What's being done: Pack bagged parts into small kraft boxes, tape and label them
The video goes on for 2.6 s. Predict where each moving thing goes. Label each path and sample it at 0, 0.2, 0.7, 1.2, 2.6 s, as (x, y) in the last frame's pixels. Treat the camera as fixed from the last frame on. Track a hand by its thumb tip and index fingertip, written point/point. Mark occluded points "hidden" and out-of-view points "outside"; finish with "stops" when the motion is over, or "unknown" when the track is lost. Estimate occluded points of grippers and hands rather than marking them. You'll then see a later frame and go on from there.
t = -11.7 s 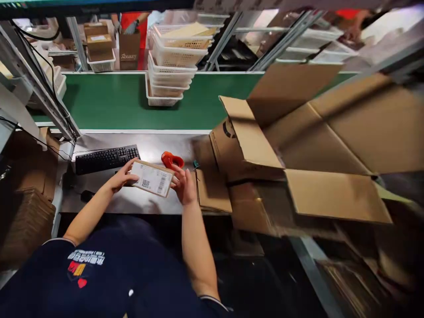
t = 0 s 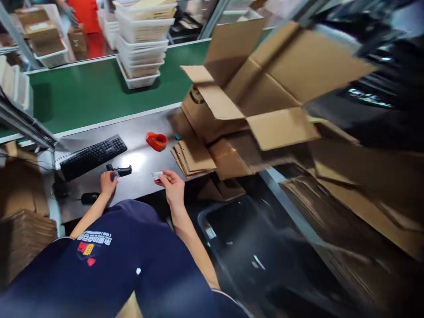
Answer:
small bagged part: hidden (143, 172) (132, 162) (126, 159) (128, 155)
left hand: (115, 176)/(113, 172) (111, 176)/(110, 172) (121, 165)/(116, 158) (125, 154)/(124, 153) (128, 156)/(121, 156)

